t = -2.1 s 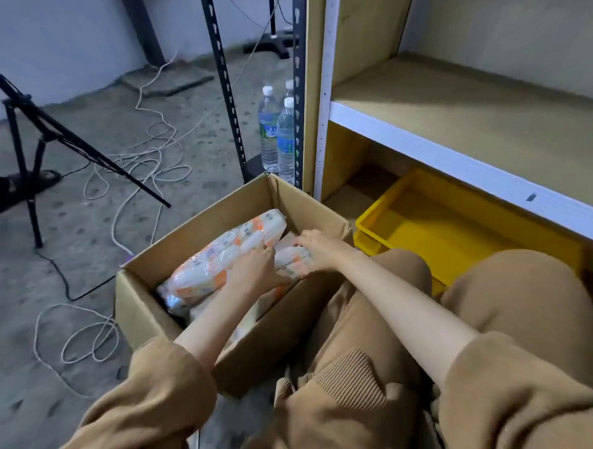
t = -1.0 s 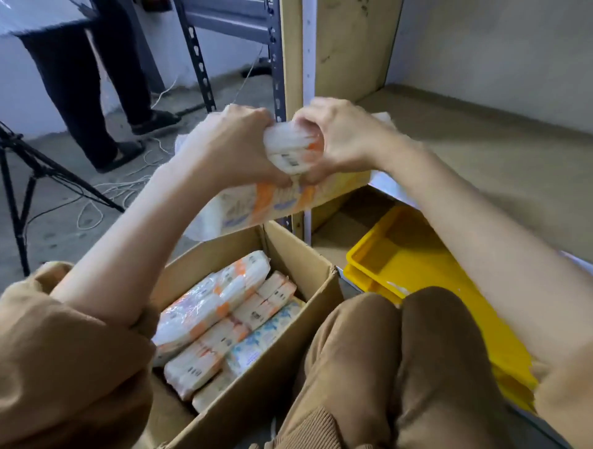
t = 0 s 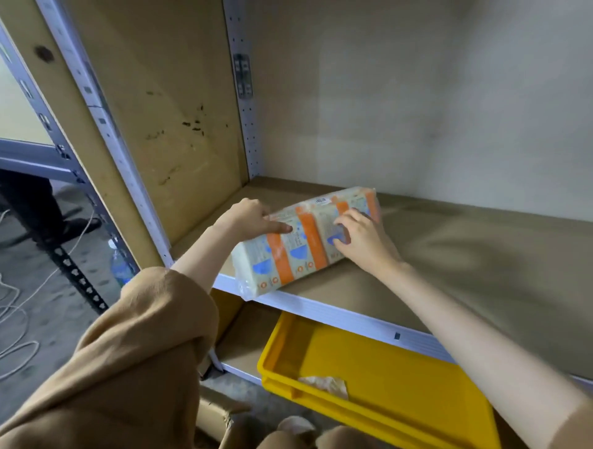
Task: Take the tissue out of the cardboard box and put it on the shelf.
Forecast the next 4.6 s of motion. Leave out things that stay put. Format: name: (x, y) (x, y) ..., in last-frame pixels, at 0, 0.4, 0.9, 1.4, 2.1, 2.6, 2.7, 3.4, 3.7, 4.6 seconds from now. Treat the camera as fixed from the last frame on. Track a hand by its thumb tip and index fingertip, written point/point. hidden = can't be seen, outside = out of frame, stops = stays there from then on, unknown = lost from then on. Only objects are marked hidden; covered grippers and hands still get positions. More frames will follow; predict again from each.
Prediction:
white and orange tissue pack: (306, 241) (293, 223) (259, 204) (242, 188) (243, 196) stops
white and orange tissue pack: outside outside outside outside outside outside outside outside outside (308, 254)
left hand: (291, 226)/(270, 228) (281, 251)/(267, 220) (253, 225)/(235, 206) (247, 207)/(228, 191) (214, 308)/(210, 291) outside outside outside outside/(44, 398) (316, 241)/(294, 212)
right hand: (334, 237)/(335, 222) (317, 264)/(329, 246) (291, 253)/(307, 236) (291, 251)/(305, 234) (246, 311)/(243, 299) outside outside outside (121, 417)/(105, 365) (353, 240)/(348, 208)

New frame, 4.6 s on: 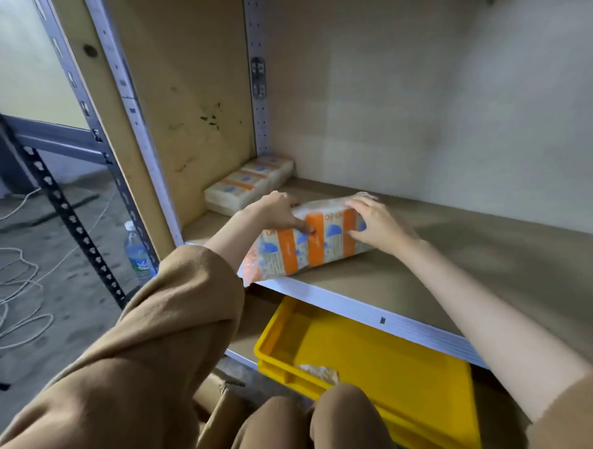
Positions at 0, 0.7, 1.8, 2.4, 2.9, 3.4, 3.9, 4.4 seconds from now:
white and orange tissue pack: (306, 241) (286, 222) (243, 165) (249, 162) stops
white and orange tissue pack: outside outside outside outside outside outside outside (128, 358)
left hand: (314, 229)/(295, 203) (284, 251)/(275, 209) (253, 178)/(232, 150) (255, 186)/(238, 156) (168, 331)/(170, 309) outside outside (37, 436)/(56, 365)
right hand: (347, 231)/(345, 202) (303, 260)/(322, 238) (282, 240)/(301, 222) (282, 240)/(301, 225) (212, 316)/(208, 300) outside/(131, 439) outside (162, 366)/(148, 331)

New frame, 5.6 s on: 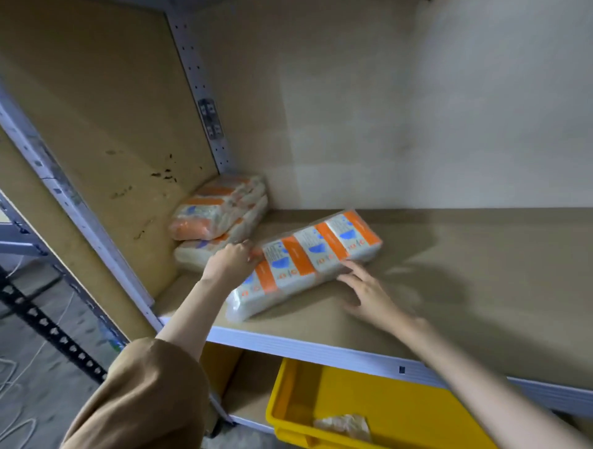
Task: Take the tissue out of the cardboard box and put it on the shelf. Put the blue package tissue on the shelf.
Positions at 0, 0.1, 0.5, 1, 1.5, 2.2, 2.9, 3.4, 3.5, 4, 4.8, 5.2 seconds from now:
white and orange tissue pack: (304, 262) (301, 260) (298, 248) (222, 166) (209, 180) (208, 187) stops
left hand: (260, 252)/(250, 248) (262, 259)/(253, 250) (261, 314)/(249, 279) (204, 176)/(180, 169) (215, 200)/(187, 178) (147, 294)/(143, 277) outside outside outside outside outside outside
right hand: (339, 307)/(339, 288) (324, 299)/(327, 277) (304, 305)/(319, 273) (275, 288)/(294, 260) (272, 289)/(292, 261) (210, 353)/(213, 336) outside outside outside outside outside outside/(170, 433)

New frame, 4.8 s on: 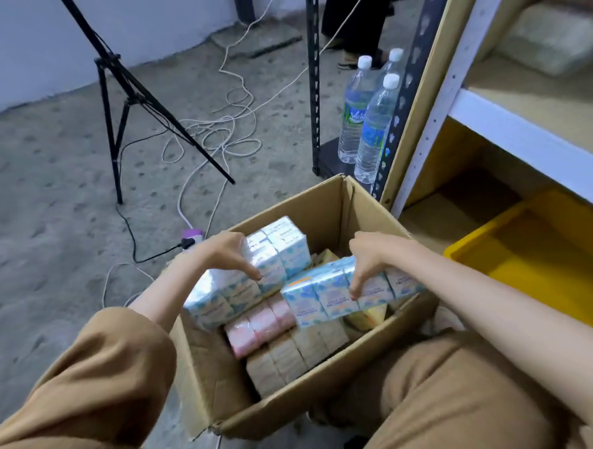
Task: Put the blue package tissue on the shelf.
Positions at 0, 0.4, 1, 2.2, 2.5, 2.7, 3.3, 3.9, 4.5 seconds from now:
blue pocket tissue pack: (248, 272) (281, 180) outside outside outside outside outside outside outside
blue pocket tissue pack: (350, 288) (525, 218) outside outside hidden hidden outside outside outside
left hand: (262, 278)/(243, 258) (308, 187)/(281, 158) outside outside outside outside outside outside outside
right hand: (346, 301)/(358, 267) (476, 232)/(509, 187) outside outside outside unknown

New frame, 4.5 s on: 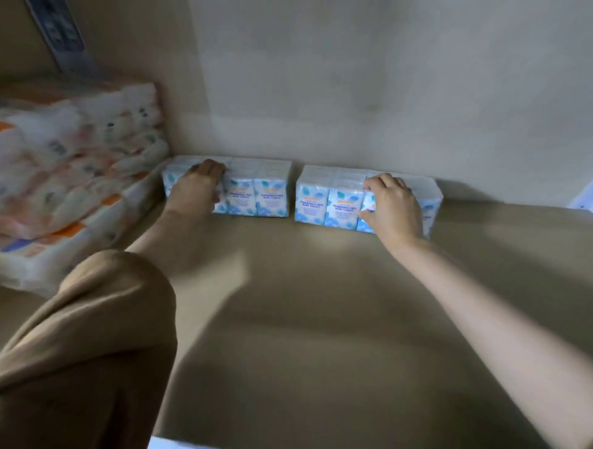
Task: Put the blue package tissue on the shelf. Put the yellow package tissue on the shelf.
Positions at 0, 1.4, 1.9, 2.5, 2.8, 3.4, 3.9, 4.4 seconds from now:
blue pocket tissue pack: (228, 186) (228, 173) stops
blue pocket tissue pack: (367, 200) (333, 191) stops
left hand: (210, 199)/(217, 169) outside/(46, 443) unknown
right hand: (366, 210)/(368, 186) outside outside outside outside outside outside outside

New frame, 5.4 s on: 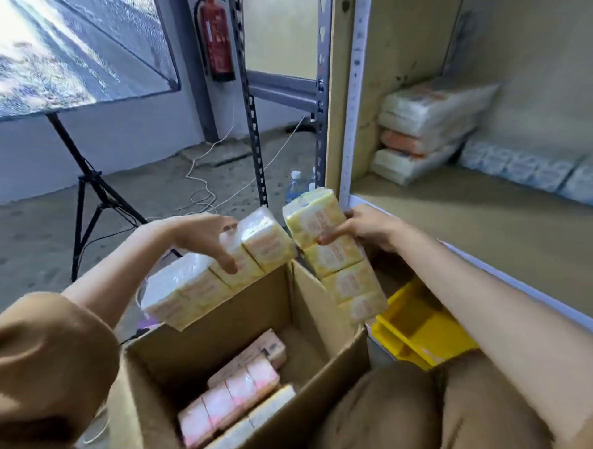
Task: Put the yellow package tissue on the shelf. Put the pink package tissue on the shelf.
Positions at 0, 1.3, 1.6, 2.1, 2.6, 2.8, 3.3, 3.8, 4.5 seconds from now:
yellow pocket tissue pack: (219, 268) (506, 217) (505, 215) (503, 180) (494, 168) (494, 167) (493, 171) (493, 171) hidden
yellow pocket tissue pack: (335, 256) outside outside outside outside outside outside hidden hidden
left hand: (240, 278)/(235, 245) (506, 236)/(531, 191) (487, 221)/(504, 196) (483, 183)/(503, 162) (476, 170)/(495, 150) (476, 173)/(495, 152) (443, 198)/(442, 189) (293, 309)/(293, 306) (230, 403)/(221, 379)
right hand: (319, 245)/(319, 233) outside outside outside outside outside (530, 221)/(531, 209) (321, 308)/(315, 296) (282, 376)/(280, 372)

